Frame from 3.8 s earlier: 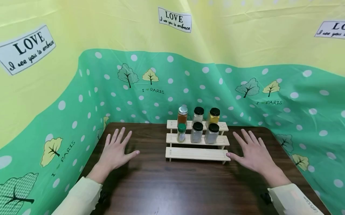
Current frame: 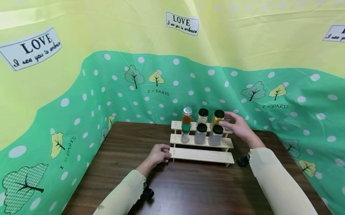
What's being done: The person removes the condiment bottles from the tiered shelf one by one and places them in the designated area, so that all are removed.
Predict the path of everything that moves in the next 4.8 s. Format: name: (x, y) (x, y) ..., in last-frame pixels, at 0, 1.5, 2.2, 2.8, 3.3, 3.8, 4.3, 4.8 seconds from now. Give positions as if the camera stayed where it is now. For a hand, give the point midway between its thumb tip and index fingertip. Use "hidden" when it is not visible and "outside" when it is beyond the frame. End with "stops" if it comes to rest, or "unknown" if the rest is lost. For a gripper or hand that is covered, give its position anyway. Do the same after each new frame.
yellow spice jar with black lid: (218, 118) (243, 126) (244, 140) stops
right hand: (228, 117) (252, 124) (253, 137) (254, 140) (256, 139) (255, 131) (237, 120) (218, 116)

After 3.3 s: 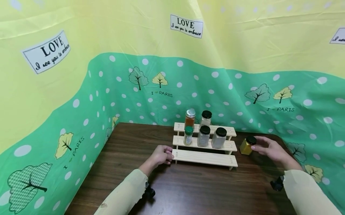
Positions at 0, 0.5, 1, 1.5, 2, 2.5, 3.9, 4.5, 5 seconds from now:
white spice jar with black lid: (206, 119) (206, 119) (206, 119) (206, 119) (206, 118) (206, 118) (222, 115) (249, 120) (269, 125)
right hand: (260, 142) (259, 134) (240, 123) (221, 118) (214, 117) (212, 117) (232, 110) (258, 116) (278, 122)

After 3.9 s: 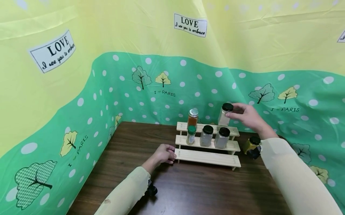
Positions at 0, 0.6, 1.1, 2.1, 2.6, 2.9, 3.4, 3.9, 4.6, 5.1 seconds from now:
white spice jar with black lid: (225, 115) (253, 120) (272, 125) (266, 145) stops
right hand: (235, 109) (262, 117) (282, 123) (277, 143) (273, 146) (274, 145) (273, 145) (274, 139) (252, 120) (220, 113)

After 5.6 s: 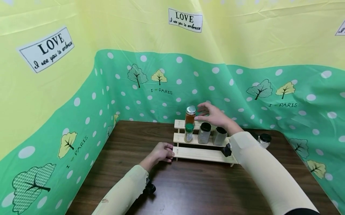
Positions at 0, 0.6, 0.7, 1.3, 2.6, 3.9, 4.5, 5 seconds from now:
orange spice jar with silver lid: (190, 116) (190, 116) (190, 116) (190, 115) (197, 110) (240, 107) (267, 117) (283, 128)
right hand: (202, 113) (197, 114) (197, 114) (196, 114) (204, 107) (250, 103) (279, 113) (296, 121)

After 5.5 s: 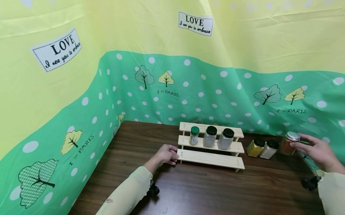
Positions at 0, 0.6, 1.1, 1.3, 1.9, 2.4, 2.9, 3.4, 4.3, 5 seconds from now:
orange spice jar with silver lid: (289, 144) (285, 150) (284, 150) (284, 151) (284, 151) (287, 150) stops
right hand: (303, 138) (298, 147) (296, 148) (296, 148) (294, 147) (293, 141) (275, 136) (252, 137) (236, 136) (236, 136)

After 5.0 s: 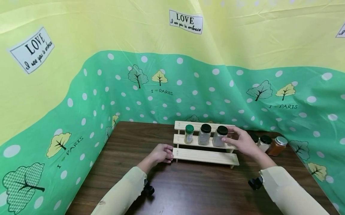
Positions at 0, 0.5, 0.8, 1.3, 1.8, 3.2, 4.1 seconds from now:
gray spice jar with black lid: (220, 137) (220, 137) (221, 137) (233, 138) (249, 147) (253, 156) (251, 158)
right hand: (230, 133) (230, 134) (232, 133) (244, 134) (261, 143) (264, 154) (267, 152)

